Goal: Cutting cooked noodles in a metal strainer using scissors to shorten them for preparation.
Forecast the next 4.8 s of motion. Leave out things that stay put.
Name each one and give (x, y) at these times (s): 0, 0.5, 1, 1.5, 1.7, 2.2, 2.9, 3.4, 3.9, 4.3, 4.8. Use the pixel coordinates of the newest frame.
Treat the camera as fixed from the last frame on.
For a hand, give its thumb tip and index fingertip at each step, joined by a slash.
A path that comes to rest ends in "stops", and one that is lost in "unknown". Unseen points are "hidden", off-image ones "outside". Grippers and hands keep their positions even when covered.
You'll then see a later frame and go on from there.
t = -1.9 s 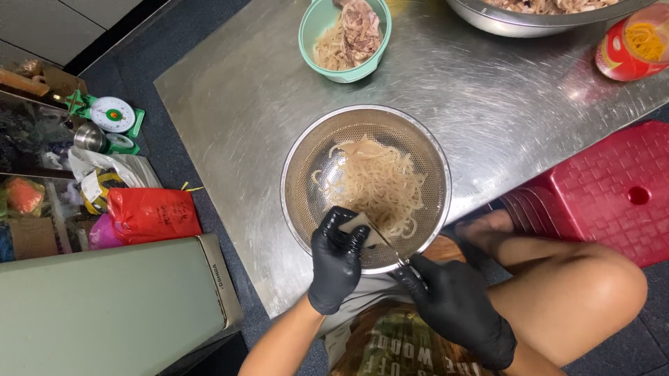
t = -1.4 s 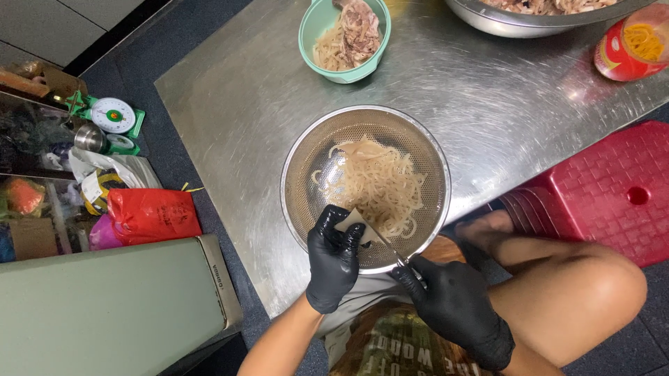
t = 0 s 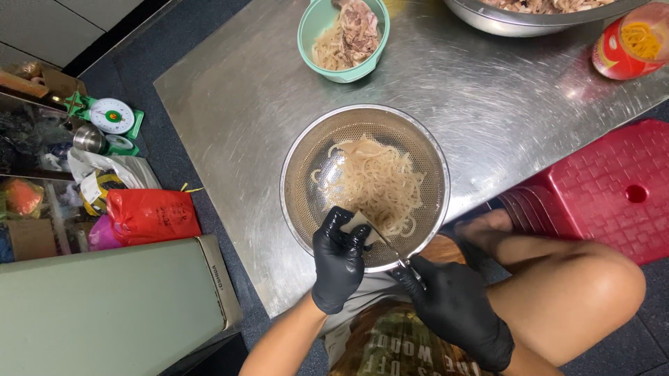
pale flat noodle sheet: (358, 221) (354, 218) (360, 220) (369, 229) (367, 227) (361, 221) (360, 221) (372, 232) (359, 221) stops
left hand: (367, 223)/(362, 227) (355, 218)/(361, 212) (361, 221)/(365, 229) (372, 230)/(371, 242) (368, 229)/(372, 240) (363, 224)/(368, 231) (361, 224)/(365, 235) (380, 233)/(382, 238) (359, 222)/(363, 227) stops
right hand: (398, 272)/(405, 274) (400, 271)/(400, 262) (397, 269)/(404, 266) (399, 269)/(401, 258) (398, 270)/(403, 268) (399, 272)/(401, 270) (400, 272)/(403, 271) (399, 273)/(403, 265) (400, 275)/(411, 292) (398, 274)/(401, 277) (397, 273)/(396, 275)

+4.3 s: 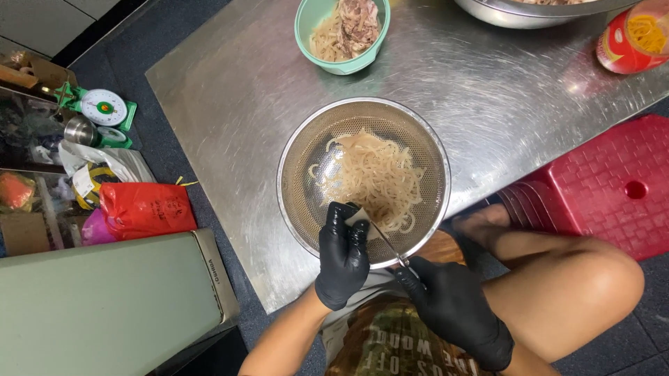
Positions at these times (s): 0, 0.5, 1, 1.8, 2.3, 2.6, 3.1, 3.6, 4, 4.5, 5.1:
pale flat noodle sheet: (358, 217) (360, 216) (367, 226) (360, 220) (359, 220) (361, 220) (368, 228) (358, 220) (356, 218) (360, 220) (352, 216)
left hand: (360, 219)/(365, 220) (359, 219)/(361, 224) (367, 227)/(369, 231) (355, 225)/(362, 224) (355, 223)/(358, 221) (357, 224)/(360, 220) (371, 230)/(372, 238) (357, 222)/(365, 230) (356, 220)/(361, 226) (363, 222)/(365, 232) (354, 219)/(360, 218)
right hand: (397, 271)/(400, 274) (397, 270)/(395, 272) (398, 270)/(399, 268) (396, 272)/(400, 279) (397, 274)/(399, 280) (398, 273)/(399, 276) (396, 271)/(395, 262) (395, 273)/(397, 277) (395, 274)/(395, 274) (396, 273)/(399, 274) (398, 276)/(406, 291)

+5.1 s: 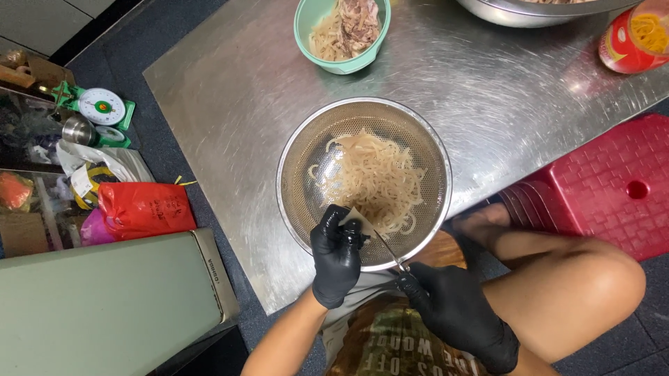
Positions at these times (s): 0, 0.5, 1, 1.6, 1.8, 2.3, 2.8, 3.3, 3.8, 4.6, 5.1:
pale flat noodle sheet: (352, 217) (359, 219) (366, 224) (363, 219) (365, 220) (372, 228) (359, 218) (360, 218) (369, 226) (357, 218) (365, 223)
left hand: (354, 220)/(360, 219) (363, 227)/(362, 211) (361, 226)/(373, 238) (359, 226)/(368, 230) (360, 228)/(369, 232) (368, 233)/(377, 232) (353, 222)/(362, 237) (354, 220)/(362, 237) (367, 226)/(371, 246) (353, 220)/(358, 240) (362, 223)/(368, 246)
right hand: (398, 277)/(407, 292) (399, 274)/(405, 276) (398, 269)/(404, 274) (398, 273)/(403, 284) (398, 274)/(397, 274) (398, 274)/(398, 271) (395, 278)/(401, 287) (396, 278)/(399, 277) (394, 273)/(392, 266) (395, 277)/(398, 281) (393, 275)/(399, 273)

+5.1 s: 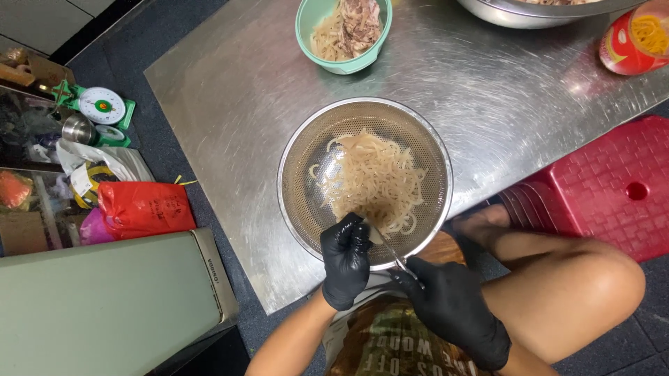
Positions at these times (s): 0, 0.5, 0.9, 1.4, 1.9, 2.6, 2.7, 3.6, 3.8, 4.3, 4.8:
pale flat noodle sheet: (366, 222) (358, 218) (367, 221) (364, 222) (365, 225) (361, 220) (359, 219) (350, 223) stops
left hand: (363, 223)/(369, 246) (354, 220)/(357, 244) (367, 222)/(363, 248) (359, 223)/(367, 226) (359, 226)/(366, 230) (356, 219)/(362, 221) (352, 216)/(358, 223) (348, 230)/(353, 235) (349, 232)/(353, 234) (346, 219)/(351, 234) (340, 226)/(349, 229)
right hand: (394, 275)/(400, 273) (394, 279)/(400, 282) (393, 273)/(400, 275) (395, 274)/(396, 271) (395, 274)/(399, 277) (399, 280)/(400, 287) (399, 278)/(411, 293) (396, 277)/(395, 268) (395, 277)/(402, 279) (396, 281)/(411, 288) (396, 281)/(412, 294)

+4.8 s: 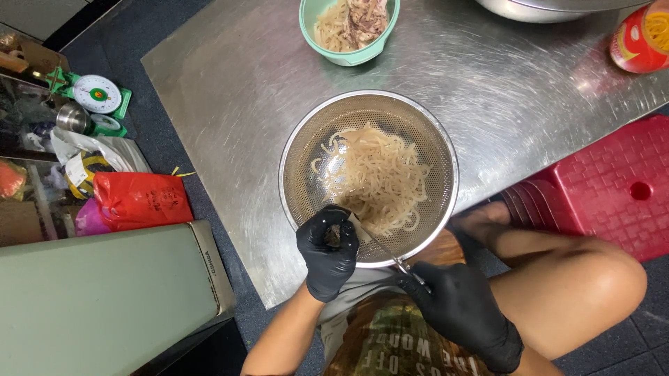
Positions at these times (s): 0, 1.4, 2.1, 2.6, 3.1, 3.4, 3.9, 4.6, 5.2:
metal kitchen scissors: (401, 265) (405, 265) (401, 252) (394, 252) (402, 262) (401, 260) (400, 257) (401, 253) (401, 252)
pale flat noodle sheet: (353, 218) (354, 218) (366, 238) (362, 237) (349, 227) (340, 224) (337, 224) (340, 222) (343, 217)
left hand: (345, 222)/(353, 225) (353, 213)/(350, 226) (361, 252)/(375, 250) (380, 245)/(374, 243) (352, 234)/(347, 229) (342, 230)/(340, 222) (339, 230)/(335, 222) (344, 228)/(342, 223) (345, 223)/(343, 219)
right hand: (399, 278)/(415, 292) (405, 277)/(418, 288) (388, 258)/(397, 244) (381, 254)/(398, 265) (395, 280)/(396, 270) (387, 272)/(407, 268) (385, 271)/(413, 277) (387, 265)/(415, 273) (390, 264)/(416, 270)

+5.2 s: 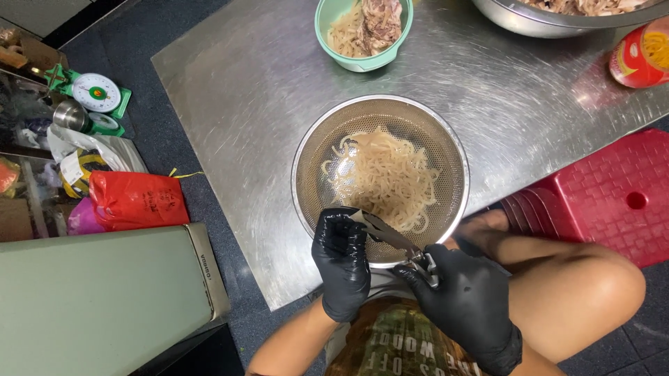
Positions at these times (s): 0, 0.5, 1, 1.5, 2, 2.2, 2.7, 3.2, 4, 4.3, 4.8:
metal kitchen scissors: (413, 253) (410, 253) (407, 262) (418, 246) (518, 243) (528, 246) (467, 254) (426, 256) (440, 284) (432, 289) (428, 291)
pale flat noodle sheet: (359, 216) (370, 218) (381, 223) hidden hidden hidden hidden hidden hidden hidden hidden
small pale noodle strip: hidden hidden hidden hidden hidden hidden (400, 243) (396, 256) (397, 249) (402, 256) (401, 255)
left hand: (360, 222)/(359, 218) (365, 226)/(362, 222) (370, 225)/(392, 206) (369, 195)/(378, 184) (373, 202)/(371, 194) (358, 195)/(367, 198) (393, 245)/(385, 251) (393, 260)/(403, 263) (392, 243)/(399, 239) (400, 255)/(399, 244) (401, 257)/(400, 245)
right hand: (402, 265)/(427, 271) (400, 265)/(422, 267) (406, 273)/(401, 285) (428, 260)/(423, 268) (523, 261)/(505, 240) (526, 261)/(503, 239) (435, 265)/(435, 227) (413, 257)/(416, 258) (433, 299)/(441, 303) (424, 304)/(417, 283) (423, 309)/(417, 278)

